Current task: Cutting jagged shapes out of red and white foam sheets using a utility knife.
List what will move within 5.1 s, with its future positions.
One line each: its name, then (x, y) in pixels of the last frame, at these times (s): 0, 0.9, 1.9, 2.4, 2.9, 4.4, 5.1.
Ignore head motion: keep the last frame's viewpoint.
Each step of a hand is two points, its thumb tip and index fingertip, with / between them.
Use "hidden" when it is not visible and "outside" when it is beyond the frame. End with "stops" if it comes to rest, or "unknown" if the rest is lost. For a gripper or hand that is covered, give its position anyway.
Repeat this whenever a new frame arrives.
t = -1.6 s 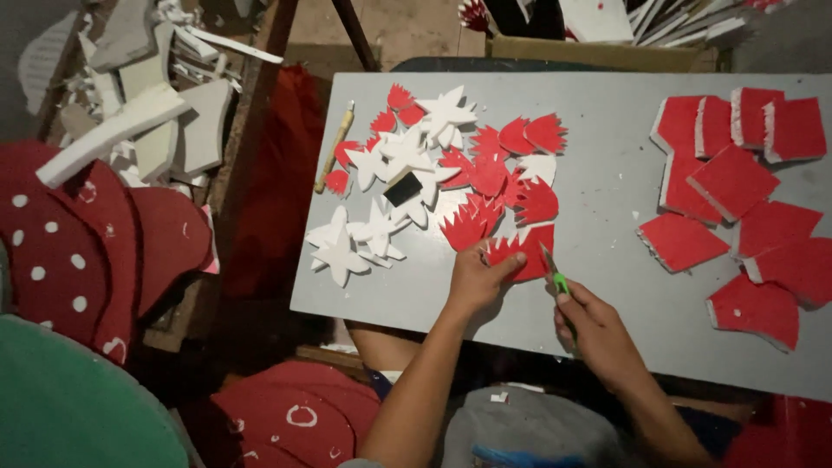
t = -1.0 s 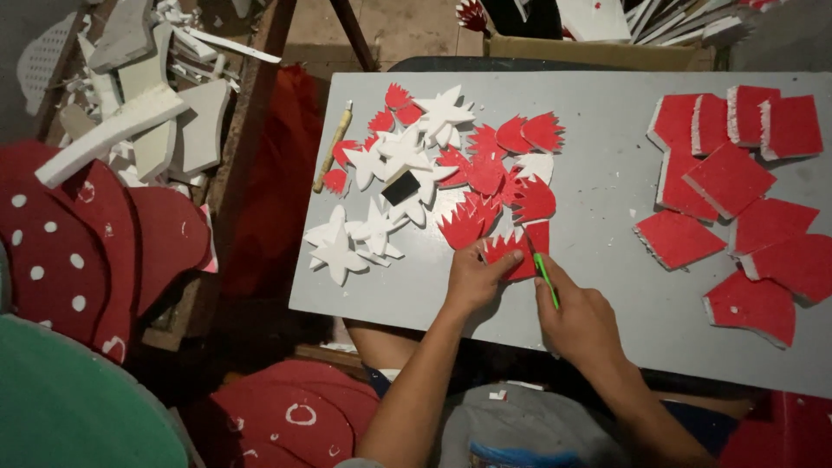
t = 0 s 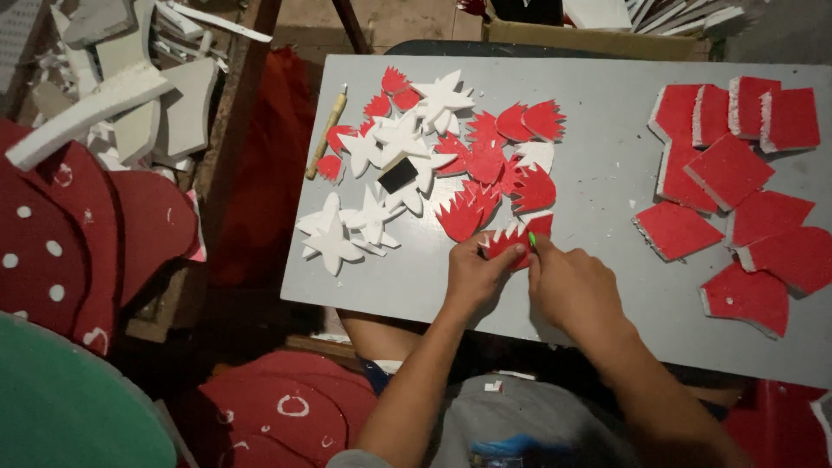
green utility knife: (532, 241) (536, 246) (587, 258) (573, 278) (549, 267) (601, 323) (596, 288)
red foam piece with jagged edge: (514, 243) (515, 239) (519, 239) (520, 270) (523, 271) (524, 274) (512, 268)
left hand: (528, 253)/(516, 242) (521, 244)/(510, 239) (519, 243)/(511, 247) (523, 270)/(495, 233) (519, 273)/(498, 242) (522, 268)/(500, 270) (510, 277)/(482, 247)
right hand: (533, 261)/(538, 254) (543, 260)/(543, 259) (593, 276)/(594, 259) (582, 298)/(575, 279) (557, 285)/(558, 274) (605, 352)/(609, 331) (605, 298)/(582, 316)

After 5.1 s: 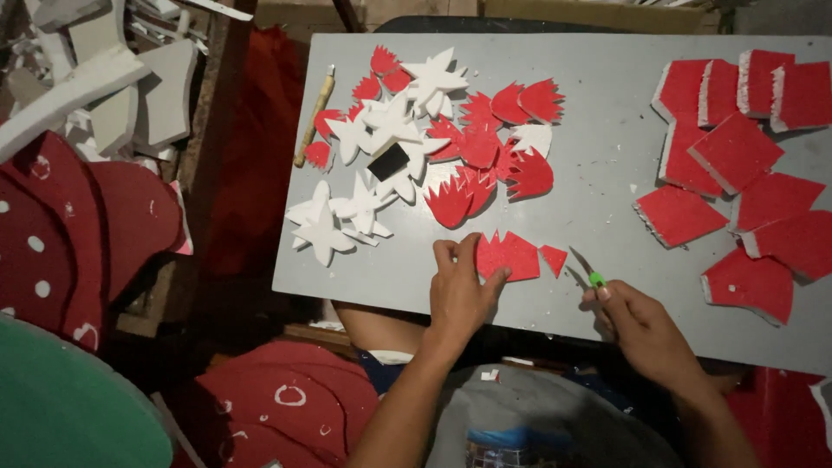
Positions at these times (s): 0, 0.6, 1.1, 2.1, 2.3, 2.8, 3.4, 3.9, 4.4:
green utility knife: (595, 278) (579, 313) (554, 249) (540, 236) (546, 244) (544, 245) (536, 240) (534, 243) (581, 263)
red foam piece with jagged edge: (508, 257) (506, 260) (516, 240) stops
small red foam triangle: (554, 259) (565, 320) hidden hidden hidden hidden hidden hidden hidden
left hand: (506, 267)/(478, 236) (504, 275)/(470, 232) (518, 256)/(510, 247) (517, 251)/(512, 241) (520, 251)/(514, 242) (520, 254)/(514, 246) (519, 254)/(512, 246) (520, 255)/(513, 247) (519, 248)/(507, 261)
right hand: (604, 288)/(580, 306) (565, 340)/(566, 319) (552, 265)/(546, 250) (537, 248)/(540, 247) (546, 257)/(548, 254) (547, 256)/(549, 255) (540, 247)/(543, 247) (541, 252)/(539, 250) (598, 276)/(584, 268)

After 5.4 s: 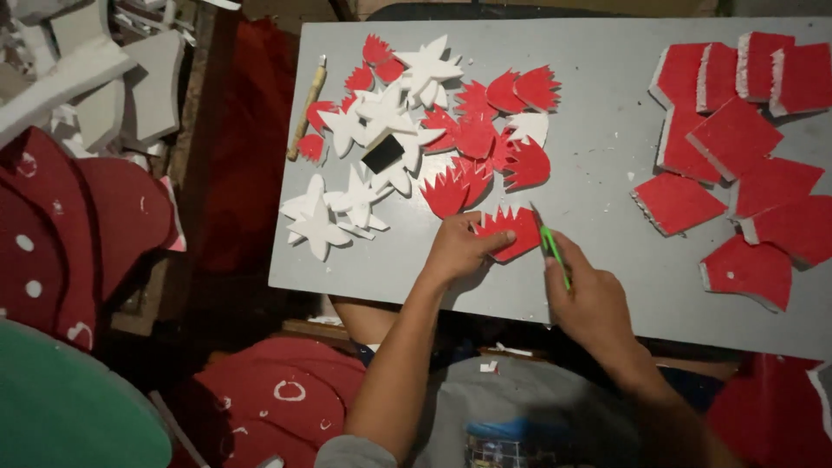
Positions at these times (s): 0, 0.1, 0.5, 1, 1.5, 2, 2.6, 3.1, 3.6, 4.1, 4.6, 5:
green utility knife: (550, 243) (543, 243) (537, 243) (531, 236) (528, 234) (527, 235) (534, 248) (520, 236) (519, 239) (515, 245) (517, 260) (518, 254)
red foam piece with jagged edge: (510, 234) (508, 235) (507, 236) (507, 238) (508, 234) (508, 233) (508, 236) (497, 232) stops
right hand: (547, 265)/(547, 235) (542, 265)/(539, 236) (537, 264)/(536, 236) (533, 258)/(538, 237) (532, 250)/(535, 239) (531, 251)/(534, 240) (537, 264)/(538, 249) (527, 252)/(527, 237) (523, 257)/(523, 242) (518, 262)/(520, 246) (518, 277)/(515, 260) (523, 272)/(524, 252)

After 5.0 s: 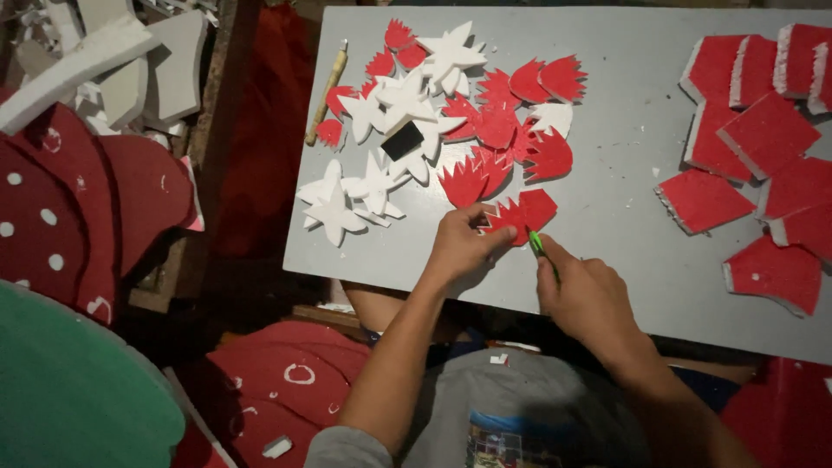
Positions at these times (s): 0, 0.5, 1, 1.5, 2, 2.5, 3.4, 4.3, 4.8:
green utility knife: (536, 243) (533, 238) (528, 234) (528, 246) (530, 273) (542, 260) (529, 257) (532, 290) (528, 264)
red foam piece with jagged edge: (510, 220) (508, 216) (507, 216) (502, 215) (500, 216) (498, 238) (494, 239) (491, 248) (489, 250)
left hand: (519, 232)/(508, 223) (521, 230)/(505, 224) (517, 230)/(507, 221) (514, 228)/(504, 220) (512, 223)/(497, 231) (497, 242)/(490, 240) (493, 245)/(484, 246) (492, 252)/(481, 275) (492, 251)/(479, 277)
right hand: (540, 261)/(541, 241) (541, 257)/(541, 237) (530, 255)/(535, 235) (531, 266)/(532, 244) (534, 301)/(537, 272) (549, 279)/(543, 255) (541, 281)/(535, 258) (544, 319)/(530, 289) (539, 291)/(533, 260)

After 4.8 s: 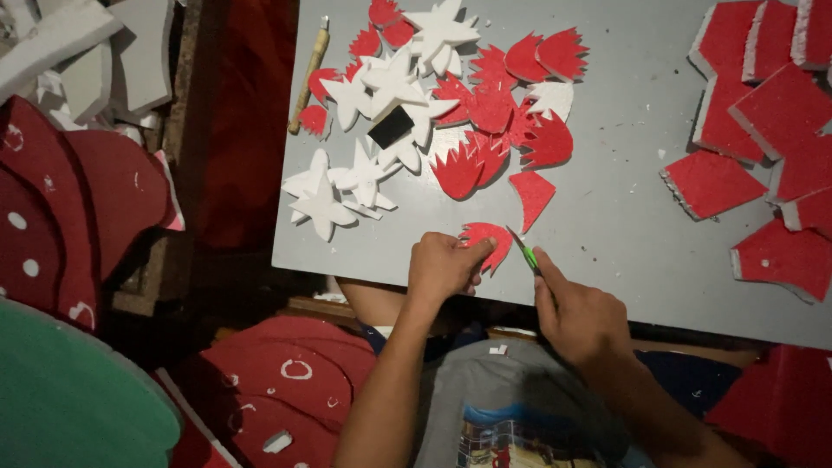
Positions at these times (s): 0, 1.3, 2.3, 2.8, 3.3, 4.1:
green utility knife: (529, 257) (524, 252) (562, 272) (554, 236) (544, 267) (515, 263)
red foam piece with jagged edge: (487, 244) (488, 244) (492, 252) (510, 250) (487, 249) (487, 246)
left hand: (491, 246)/(477, 273) (487, 246)/(475, 272) (495, 251)/(467, 276) (508, 249)/(501, 266) (492, 250)/(472, 269) (495, 245)/(469, 279)
right hand: (540, 286)/(534, 253) (542, 284)/(533, 254) (574, 290)/(558, 278) (542, 240)/(534, 258) (542, 294)/(547, 250) (522, 300)/(519, 254)

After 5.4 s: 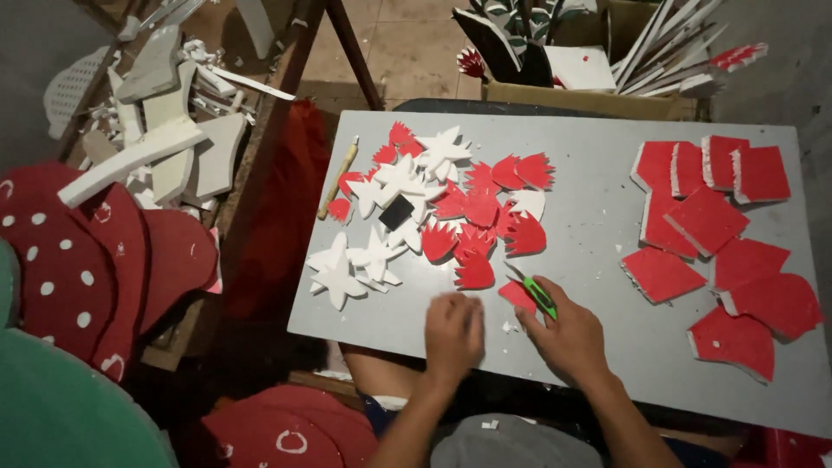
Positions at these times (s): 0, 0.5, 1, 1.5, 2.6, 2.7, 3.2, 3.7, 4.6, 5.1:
green utility knife: (536, 292) (560, 280) (553, 365) (676, 268) (556, 283) (563, 284) (570, 289) (520, 302) (512, 301) (511, 295)
red foam piece with jagged edge: (474, 272) (474, 272) (474, 272) (504, 257) (502, 237) stops
curved red foam wedge offcut: (517, 296) (517, 296) (526, 363) hidden hidden hidden hidden hidden hidden hidden
red foam trapezoid block: (662, 274) (662, 274) (662, 274) (651, 271) (520, 286) (521, 284) (518, 275) stops
red foam tulip cutout: (439, 242) (439, 242) (447, 230) (454, 219) (442, 225) stops
left hand: (481, 307)/(478, 305) (478, 303)/(469, 290) (474, 285)/(457, 252) (520, 292)/(505, 256) (504, 299)/(499, 279) (503, 293)/(498, 275) (499, 288)/(492, 269) (495, 284)/(493, 273) (501, 286)/(491, 281) (504, 290)/(494, 283)
right hand: (518, 314)/(535, 283) (547, 285)/(543, 277) (536, 376)/(535, 332) (634, 283)/(687, 272) (510, 316)/(540, 272) (513, 311)/(543, 271) (575, 304)/(558, 309) (522, 329)/(523, 296) stops

